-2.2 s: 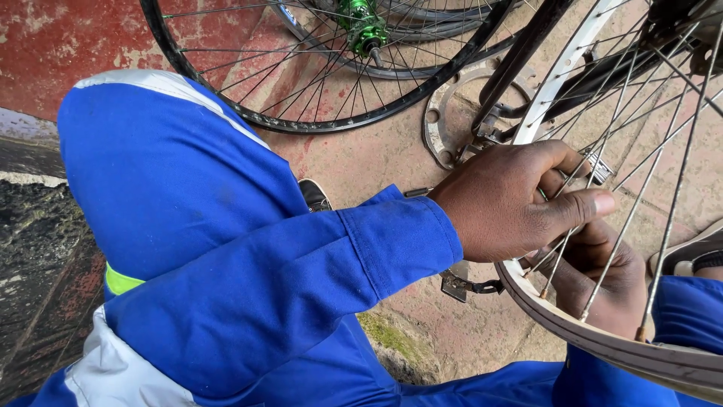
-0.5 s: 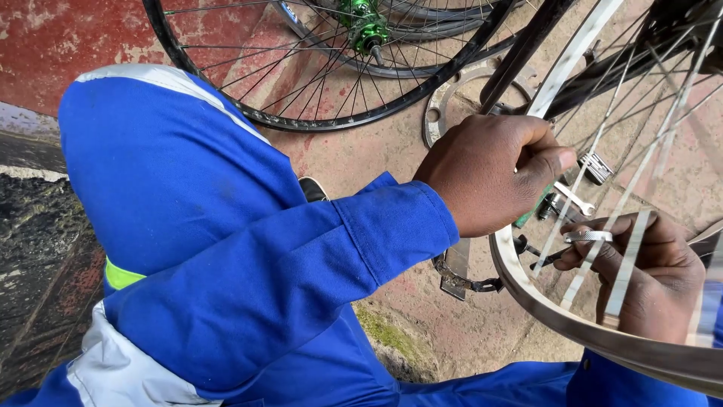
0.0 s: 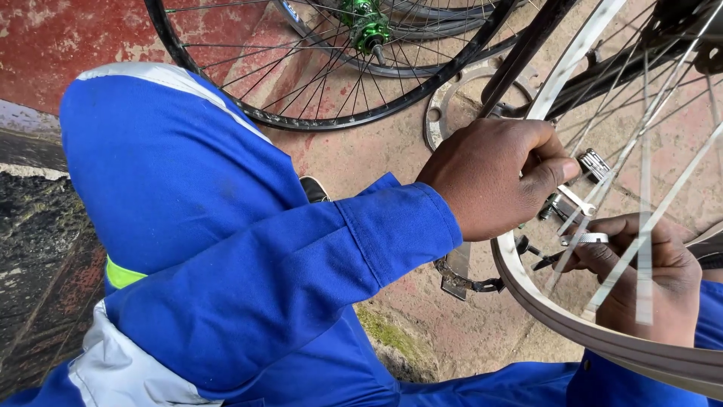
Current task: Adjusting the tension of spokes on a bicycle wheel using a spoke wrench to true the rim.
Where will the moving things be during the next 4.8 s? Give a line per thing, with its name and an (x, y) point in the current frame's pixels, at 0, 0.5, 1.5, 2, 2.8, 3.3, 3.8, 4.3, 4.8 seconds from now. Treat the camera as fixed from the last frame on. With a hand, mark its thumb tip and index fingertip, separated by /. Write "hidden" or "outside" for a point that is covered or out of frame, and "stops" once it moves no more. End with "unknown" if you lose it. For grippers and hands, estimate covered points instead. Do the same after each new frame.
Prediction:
left hand: (566, 171)/(546, 177) (507, 197)/(487, 196) (473, 197)/(467, 201) (471, 196)/(466, 200) (609, 178)/(617, 173) (600, 167)/(587, 112) (600, 165)/(600, 193) (586, 159)/(565, 161) (582, 178)/(547, 162)
right hand: (593, 246)/(611, 231) (586, 240)/(600, 235) (588, 241)/(598, 231) (586, 238)/(597, 231) (588, 243)/(606, 232) (589, 235)/(606, 227) (585, 244)/(595, 229) stops

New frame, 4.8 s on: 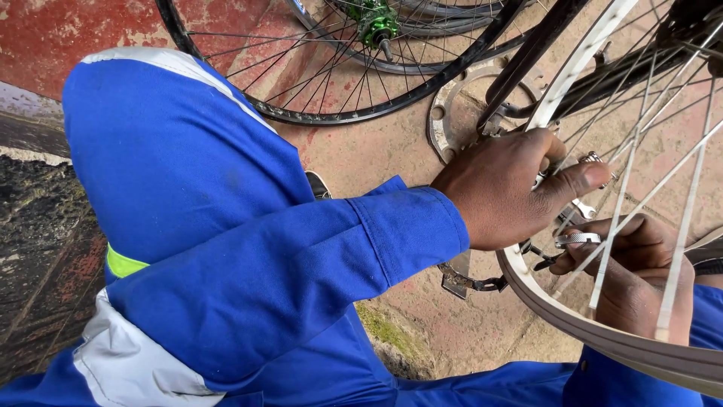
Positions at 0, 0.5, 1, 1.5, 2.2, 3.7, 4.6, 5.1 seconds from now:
round silver spoke wrench: (578, 240) (575, 239) (577, 239) (575, 238) (575, 239) (575, 238) (581, 243) (559, 245)
left hand: (594, 178)/(555, 162) (613, 157)/(582, 181) (601, 177)/(573, 163) (623, 161)/(590, 198) (596, 179)/(570, 145) (638, 194)/(620, 204) (633, 191)/(628, 121) (579, 197)/(564, 166)
right hand: (584, 241)/(596, 233) (586, 243)/(603, 235) (585, 244)/(594, 232) (580, 246)/(593, 233) (584, 239)/(596, 231) (577, 242)/(585, 228) (577, 244)/(592, 219) (578, 246)/(586, 230)

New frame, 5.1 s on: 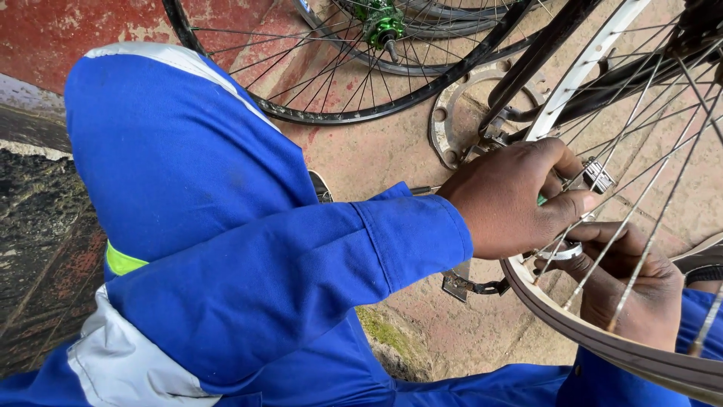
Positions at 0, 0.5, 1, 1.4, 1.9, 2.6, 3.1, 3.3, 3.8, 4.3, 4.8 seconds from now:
white-rimmed bicycle wheel: (636, 172) (639, 174) (636, 174) (636, 174) (635, 171) (639, 172) (638, 173) (638, 173) (640, 175) (652, 176) (658, 184)
left hand: (584, 204)/(568, 173) (530, 191)/(566, 155) (569, 218)/(583, 211) (570, 218)/(584, 215) (568, 216)/(583, 212) (573, 219)/(587, 216) (573, 218)/(588, 210) (580, 220)/(594, 210) (588, 220)/(596, 219) (594, 217)/(598, 218) (585, 221)/(546, 220)
right hand: (579, 252)/(587, 237) (578, 248)/(592, 239) (567, 250)/(585, 243) (545, 251)/(563, 238) (543, 245)/(560, 234) (555, 246)/(562, 240) (562, 247)/(555, 227) (561, 256)/(560, 229) (559, 254)/(554, 233) (551, 256)/(545, 241) (545, 265)/(546, 246)

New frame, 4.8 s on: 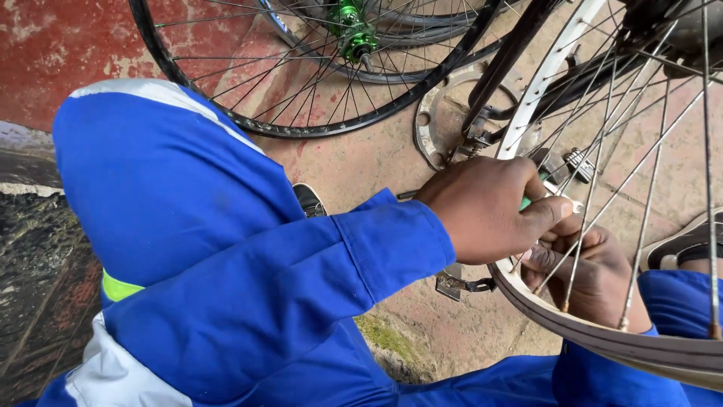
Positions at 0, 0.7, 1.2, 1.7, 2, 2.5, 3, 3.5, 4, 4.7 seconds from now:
white-rimmed bicycle wheel: (624, 170) (646, 172) (643, 163) (637, 157) (642, 157) stops
round silver spoke wrench: hidden (528, 249) (527, 251) hidden hidden hidden hidden (549, 243) (546, 232) hidden
left hand: (559, 209)/(526, 211) (582, 213)/(504, 256) (576, 207)/(543, 205) (561, 204)/(563, 217) (559, 208)/(557, 216) (567, 206)/(562, 214) (569, 209)/(556, 217) (574, 213)/(556, 226) (602, 172)/(554, 181) (642, 182)/(657, 183)
right hand: (532, 254)/(532, 236) (539, 241)/(538, 224) (539, 245)/(543, 215) (534, 237)/(537, 213) (539, 241)/(546, 214) (559, 228)/(563, 213) (565, 231)/(569, 213) (576, 230)/(577, 220) (578, 231)/(577, 215) (583, 232)/(580, 219)

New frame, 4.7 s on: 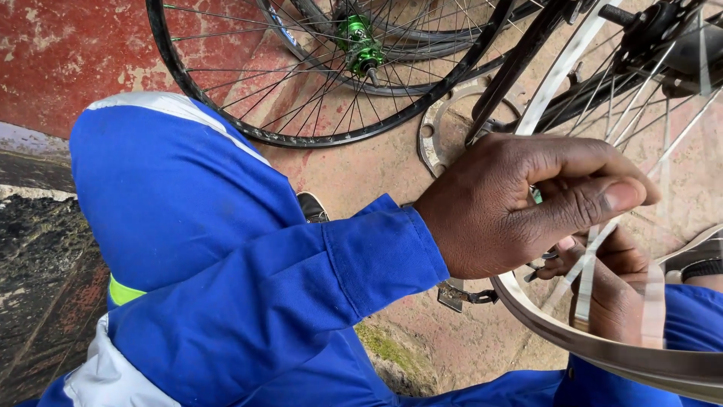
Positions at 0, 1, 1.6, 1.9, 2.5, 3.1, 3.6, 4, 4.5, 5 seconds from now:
round silver spoke wrench: hidden (545, 240) (544, 245) (545, 246) hidden hidden hidden hidden hidden (576, 239)
left hand: (623, 200)/(640, 200) (544, 195)/(527, 208) (529, 196)/(529, 211) (557, 219)/(545, 224) (568, 222)/(548, 191) (575, 232)/(541, 170) (580, 235)/(544, 177) (577, 232)/(544, 170) (576, 236)/(538, 171) (556, 229)/(529, 172)
right hand: (578, 245)/(576, 233) (568, 243)/(577, 229) (570, 244)/(574, 232) (573, 240)/(571, 225) (552, 250)/(555, 228) (532, 251)/(534, 228) (540, 250)/(539, 238) (585, 243)/(583, 229) (578, 255)/(578, 236) (583, 243)/(597, 238)

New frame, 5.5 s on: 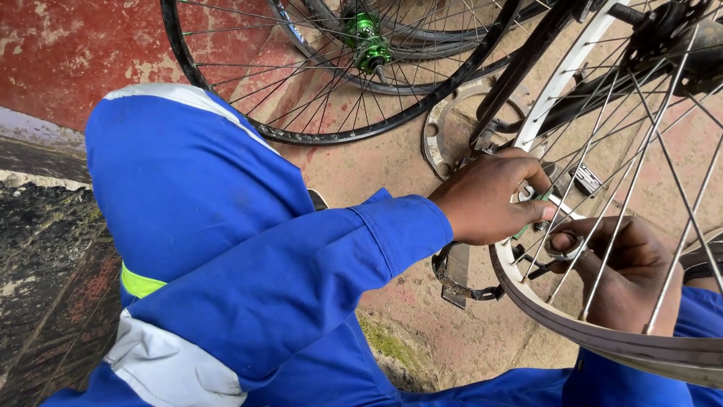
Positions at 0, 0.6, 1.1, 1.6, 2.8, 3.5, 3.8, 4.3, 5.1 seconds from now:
white-rimmed bicycle wheel: (627, 172) (623, 171) (625, 170) (627, 170) (628, 171) (630, 172) (634, 172) (643, 174) (628, 172)
round silver spoke wrench: (564, 243) (535, 245) hidden hidden hidden hidden hidden hidden (569, 227)
left hand: (550, 215)/(535, 198) (562, 226)/(536, 220) (562, 227)/(535, 222) (559, 227)/(535, 219) (563, 228)/(536, 223) (565, 230)/(533, 225) (565, 229)/(536, 225) (579, 231)/(546, 208) (565, 207)/(536, 172)
right hand: (565, 242)/(577, 232) (534, 245)/(548, 228) (538, 245)/(540, 231) (538, 246)/(550, 230) (533, 252)/(537, 246) (527, 278)/(539, 269) (544, 261)/(556, 253) (534, 259)/(544, 254) (571, 233)/(579, 216)

